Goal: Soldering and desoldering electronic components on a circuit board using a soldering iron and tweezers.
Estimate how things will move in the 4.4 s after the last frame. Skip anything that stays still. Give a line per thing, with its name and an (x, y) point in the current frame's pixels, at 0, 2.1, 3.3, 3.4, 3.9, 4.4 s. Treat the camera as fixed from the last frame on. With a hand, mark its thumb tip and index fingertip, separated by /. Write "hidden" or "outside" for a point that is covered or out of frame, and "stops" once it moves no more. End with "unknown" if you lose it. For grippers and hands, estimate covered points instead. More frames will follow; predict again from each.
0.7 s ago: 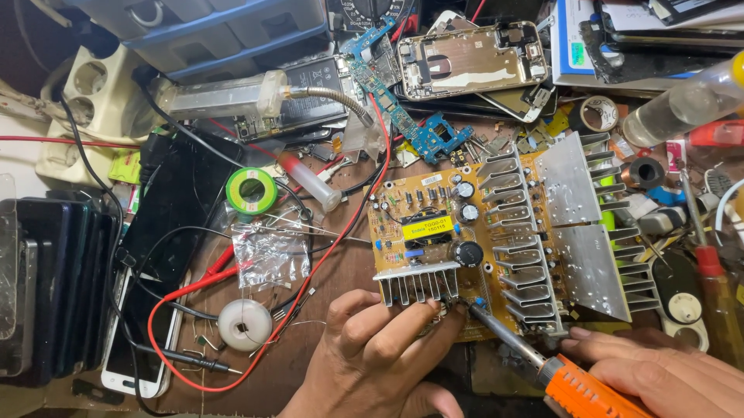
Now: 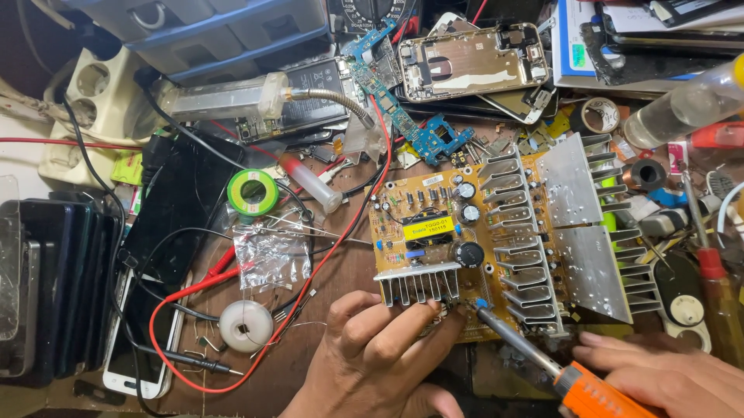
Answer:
orange-handled soldering iron: (560, 375) (568, 388) (531, 381) (531, 382) (528, 380) (524, 375)
short cream-colored wire: hidden (350, 326) (438, 389) (440, 380) (455, 372) (462, 357)
left hand: outside/(466, 314) (316, 324)/(323, 332) (412, 364)/(419, 357) (418, 362)/(421, 355) (436, 358)/(444, 350) (441, 353)/(448, 351)
right hand: outside/(573, 393) outside/(589, 395) (548, 408)/(525, 360) (559, 408)/(528, 360) (552, 407)/(528, 363) (544, 417)/(544, 415)

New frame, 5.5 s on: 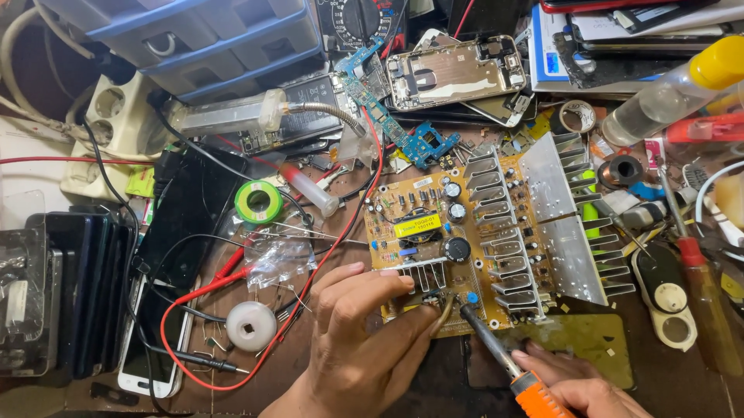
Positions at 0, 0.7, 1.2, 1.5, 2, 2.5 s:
right hand: (533, 410)/(520, 405) (529, 413)/(516, 399) (531, 412)/(514, 388) (532, 412)/(517, 390) (534, 410)/(517, 379) (533, 412)/(518, 388)

